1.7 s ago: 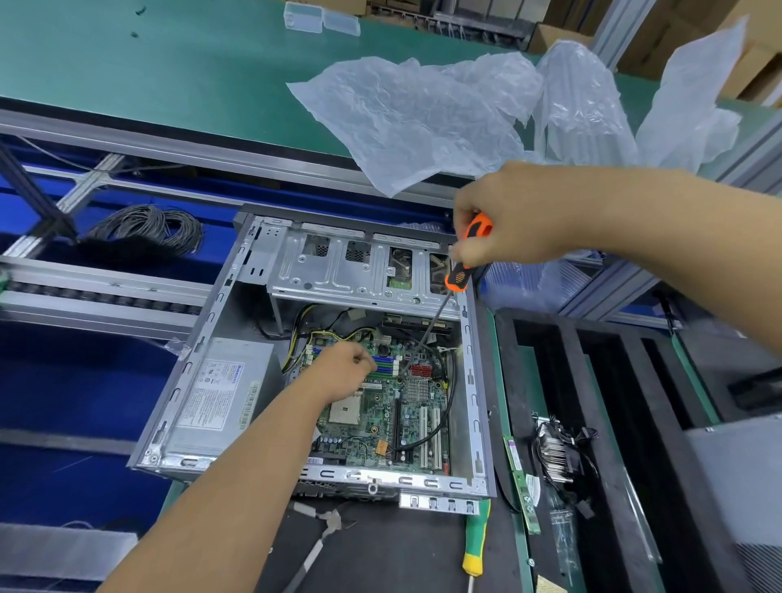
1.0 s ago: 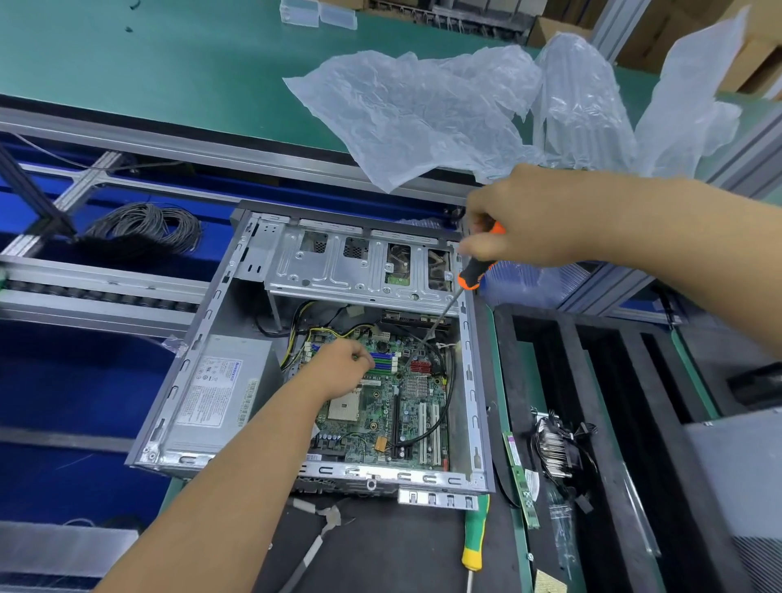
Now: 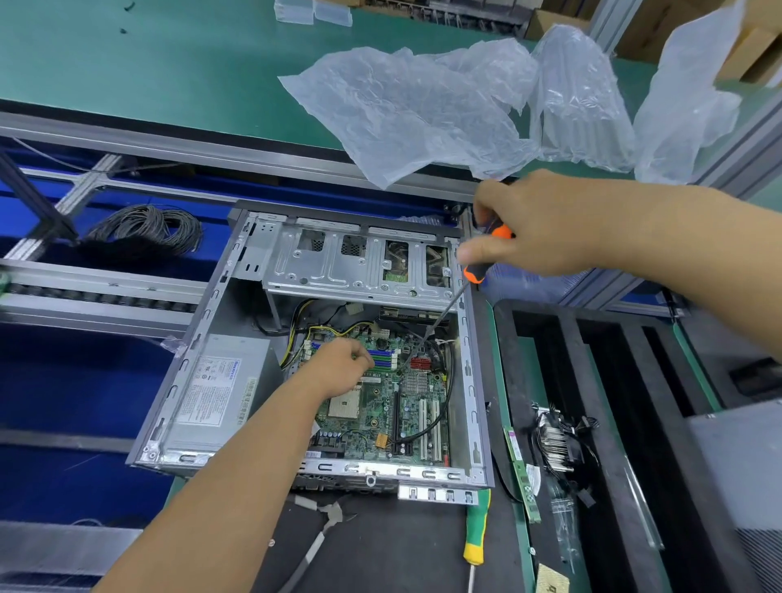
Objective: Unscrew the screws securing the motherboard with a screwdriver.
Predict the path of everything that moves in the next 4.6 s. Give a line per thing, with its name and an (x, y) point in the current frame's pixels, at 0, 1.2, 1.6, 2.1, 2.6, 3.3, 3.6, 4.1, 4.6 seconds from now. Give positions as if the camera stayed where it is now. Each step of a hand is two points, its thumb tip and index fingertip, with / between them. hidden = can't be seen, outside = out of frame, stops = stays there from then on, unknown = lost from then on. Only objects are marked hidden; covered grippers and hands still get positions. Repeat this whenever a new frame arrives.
orange and black long screwdriver: (472, 275) (559, 297) (544, 316) (561, 277) (482, 291) (481, 294) (484, 293) (484, 296) (482, 307)
left hand: (367, 356)/(371, 365) (358, 315)/(370, 373) (363, 331)/(351, 362) (361, 331)/(364, 361) (354, 361)/(371, 366) (370, 358)/(372, 368) stops
right hand: (455, 254)/(483, 230) (574, 270)/(585, 279) (561, 291)/(570, 308) (566, 244)/(580, 243) (474, 263)/(498, 261) (472, 265)/(491, 263) (474, 263)/(496, 260) (463, 262)/(503, 256) (464, 279)/(500, 266)

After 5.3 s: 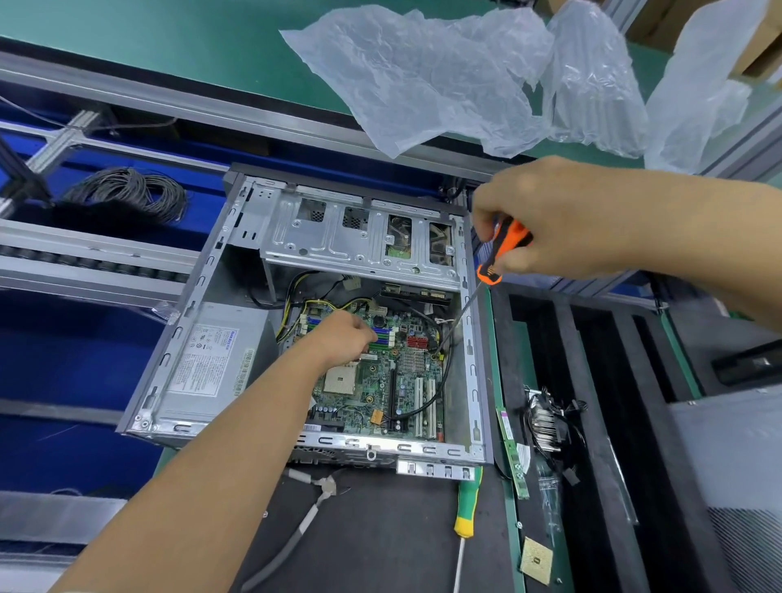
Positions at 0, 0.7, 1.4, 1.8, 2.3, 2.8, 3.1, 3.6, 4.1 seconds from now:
right hand: (489, 274)/(486, 243) (475, 225)/(530, 213) (482, 271)/(507, 227) (472, 248)/(507, 220) (466, 223)/(522, 220) (483, 230)/(511, 216) (472, 228)/(519, 220) (492, 244)/(493, 221) (475, 266)/(492, 222)

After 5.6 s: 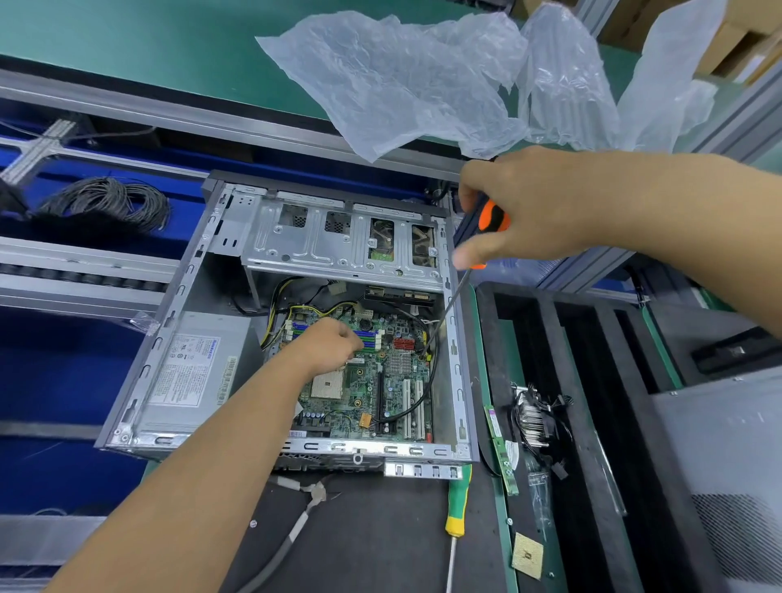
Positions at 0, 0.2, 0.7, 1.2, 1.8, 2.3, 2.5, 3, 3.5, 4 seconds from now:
orange and black long screwdriver: (474, 263) (475, 266) (468, 263) (475, 267) (469, 266) (474, 268) (474, 268) (492, 252) (543, 296) (550, 317)
left hand: (355, 342)/(356, 351) (356, 341)/(356, 350) (357, 341)/(359, 350) (356, 344)/(356, 350) (356, 341)/(357, 354) (356, 342)/(357, 351) (356, 342)/(355, 352) (361, 332)/(360, 355) (355, 308)/(355, 362) (353, 328)/(348, 355)
right hand: (445, 257)/(474, 215) (454, 234)/(481, 218) (461, 263)/(462, 224) (440, 238)/(493, 223) (472, 265)/(463, 231) (446, 261)/(477, 222) (463, 250)/(477, 231) (490, 236)/(511, 218) (565, 279)/(578, 280) (572, 299)/(581, 307)

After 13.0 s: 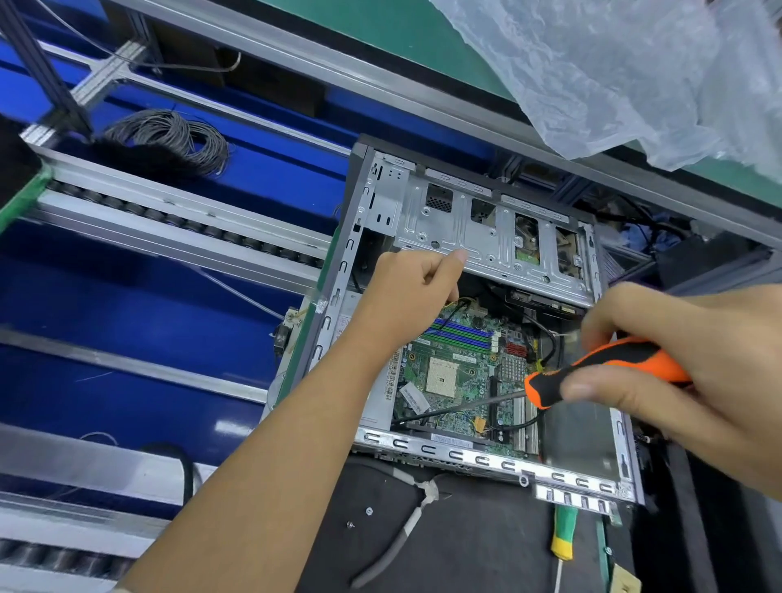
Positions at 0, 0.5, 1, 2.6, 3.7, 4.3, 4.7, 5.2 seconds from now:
orange and black long screwdriver: (538, 390) (571, 380) (680, 416) hidden hidden hidden hidden hidden
right hand: (514, 312)/(551, 346) (612, 374)/(619, 388) (726, 398)/(727, 414) unknown

